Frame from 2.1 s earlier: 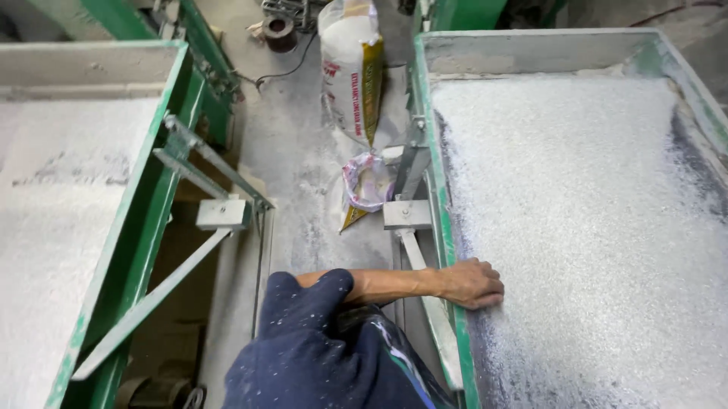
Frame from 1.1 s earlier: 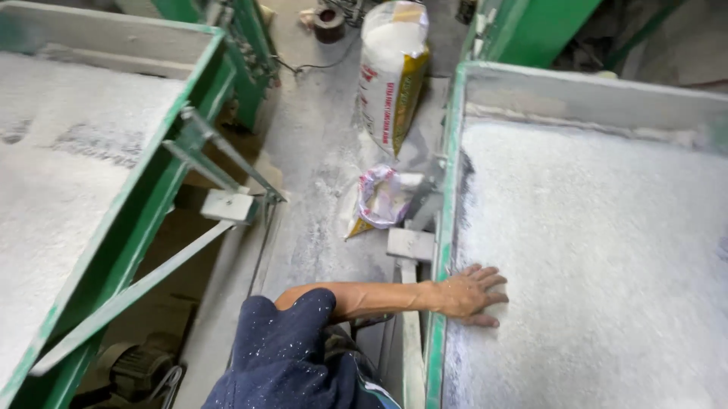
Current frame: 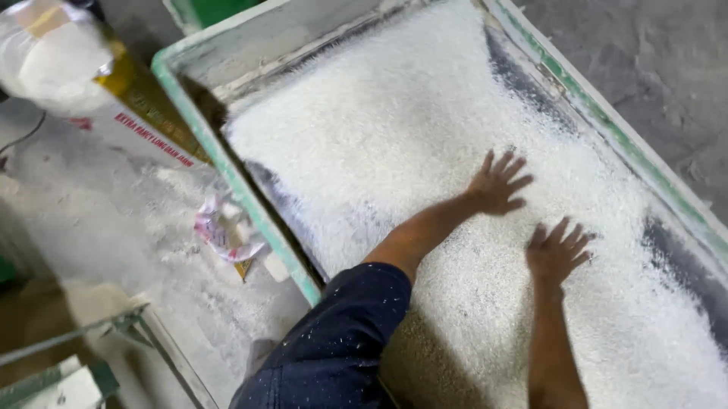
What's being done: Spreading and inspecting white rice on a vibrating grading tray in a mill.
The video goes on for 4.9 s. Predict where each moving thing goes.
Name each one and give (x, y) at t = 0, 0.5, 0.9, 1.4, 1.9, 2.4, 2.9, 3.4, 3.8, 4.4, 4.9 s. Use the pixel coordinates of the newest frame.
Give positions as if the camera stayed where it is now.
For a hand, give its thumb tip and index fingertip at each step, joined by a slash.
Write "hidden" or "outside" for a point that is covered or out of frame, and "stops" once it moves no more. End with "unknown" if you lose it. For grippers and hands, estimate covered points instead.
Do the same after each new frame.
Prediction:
layer of white rice: (466, 204) (464, 201) (449, 209) (450, 230) (409, 232) (417, 228) (444, 238) (451, 237) (438, 251) (478, 293) (471, 286)
left hand: (530, 200)/(535, 170) (462, 273)/(469, 246) (433, 333)/(453, 303) (475, 392)/(507, 366) (487, 367)/(512, 350) (489, 371)/(488, 339) (460, 248)/(472, 213) (525, 342)/(518, 313) (418, 367)/(450, 348) outside (596, 381)/(617, 361)
right hand: (540, 226)/(568, 217) (458, 295)/(468, 272) (428, 354)/(438, 323) (496, 388)/(511, 366) outside/(560, 398) (509, 377)/(536, 343) outside (537, 345)/(558, 332) outside outside (609, 382)/(639, 379)

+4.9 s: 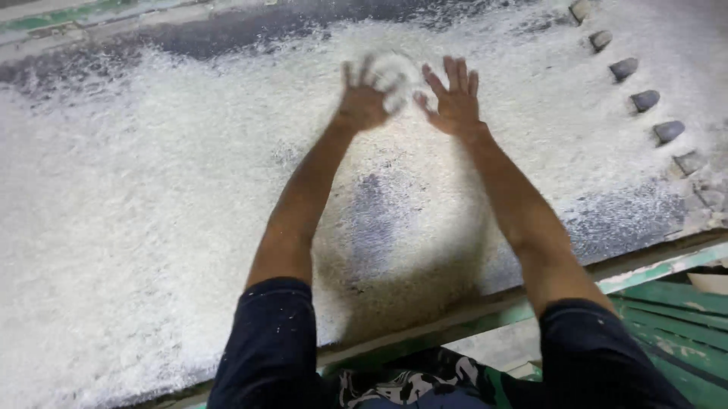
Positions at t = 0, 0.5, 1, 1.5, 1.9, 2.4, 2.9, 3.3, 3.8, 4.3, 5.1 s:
layer of white rice: (296, 187) (321, 179) (292, 200) (232, 241) (253, 217) (244, 217) (211, 273) (202, 265) (184, 250) (188, 254) (250, 249)
left hand: (408, 111)/(404, 79) (366, 192)/(360, 167) (342, 322)/(337, 283) (394, 228)/(419, 180) (390, 212)/(382, 176) (361, 228)/(349, 186) (306, 375)/(307, 323) (188, 327)/(179, 316) (232, 334)/(219, 324) (236, 315)/(210, 308) (471, 294)/(476, 255)
right hand: (416, 97)/(425, 66) (385, 183)/(391, 153) (376, 308)/(374, 272) (420, 216)/(406, 185) (407, 190)/(404, 151) (373, 184)/(369, 142) (349, 346)/(320, 321) (306, 358)/(277, 340) (197, 293)/(173, 273) (285, 318)/(257, 302) (482, 203)/(492, 165)

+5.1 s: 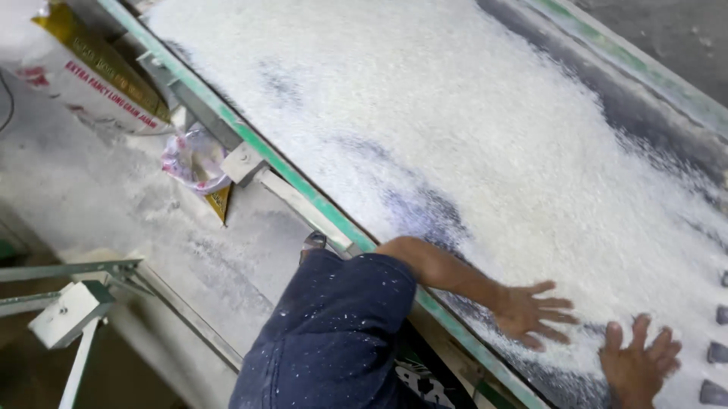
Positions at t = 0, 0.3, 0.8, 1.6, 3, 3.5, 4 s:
layer of white rice: (444, 148) (469, 160) (462, 141) (457, 86) (476, 83) (487, 101) (483, 124)
left hand: (541, 349)/(569, 338) (552, 257)/(567, 235) (408, 154)/(420, 134) outside (489, 208)/(478, 187) (547, 290)/(547, 265) (474, 298)/(505, 299)
right hand: (609, 323)/(640, 316) (602, 304)/(639, 302) (440, 232)/(461, 209) (555, 186)/(583, 184) (485, 231)/(502, 215) (551, 292)/(565, 277) unknown

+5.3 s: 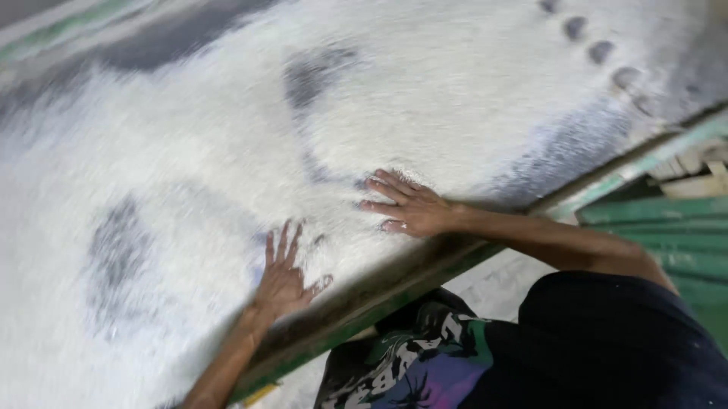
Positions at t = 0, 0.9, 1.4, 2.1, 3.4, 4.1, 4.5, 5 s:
layer of white rice: (267, 182) (294, 181) (267, 190) (234, 194) (249, 243) (280, 224) (294, 221) (295, 210)
left hand: (326, 279)/(292, 289) (397, 105)/(396, 63) (382, 227)/(366, 189) (377, 125)/(354, 113) (279, 182)/(249, 160) (380, 330)/(393, 286) (452, 182)/(442, 137) (423, 92)/(400, 78)
right hand: (383, 224)/(363, 199) (426, 61)/(425, 36) (435, 208)/(413, 181) (365, 53)/(350, 24) (285, 170)/(279, 134) (406, 269)/(383, 246) (468, 210)/(462, 179) (453, 100)/(457, 74)

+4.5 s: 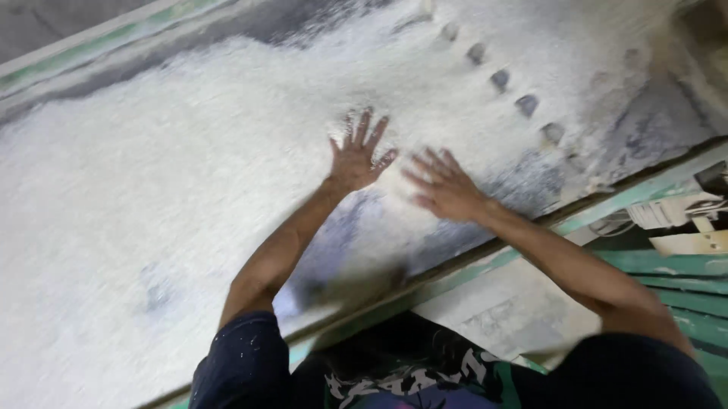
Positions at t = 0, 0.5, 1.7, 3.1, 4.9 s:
layer of white rice: (245, 193) (252, 190) (223, 231) (252, 208) (200, 284)
left hand: (395, 165)/(388, 125) (375, 87)/(356, 76) (283, 235)/(260, 206) (317, 293)/(287, 302) (362, 276)/(354, 241)
right hand: (413, 193)/(409, 166) (398, 92)/(405, 72) (328, 207)/(326, 173) (340, 279)/(325, 250) unknown

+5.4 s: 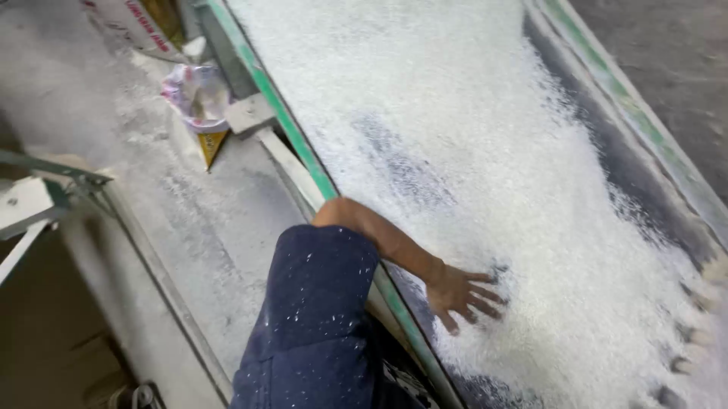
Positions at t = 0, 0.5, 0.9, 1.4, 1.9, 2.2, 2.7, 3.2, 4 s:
layer of white rice: (478, 165) (478, 174) (439, 150) (502, 203) (508, 203) (526, 209) (498, 209) (487, 188) (473, 178)
left hand: (459, 335)/(482, 323) (434, 160)/(440, 127) (503, 151)/(488, 129) (456, 334)/(434, 294) (581, 321)/(643, 333) (624, 210)/(644, 181) (526, 343)/(544, 315) (507, 314)/(521, 309) (403, 160)/(409, 124)

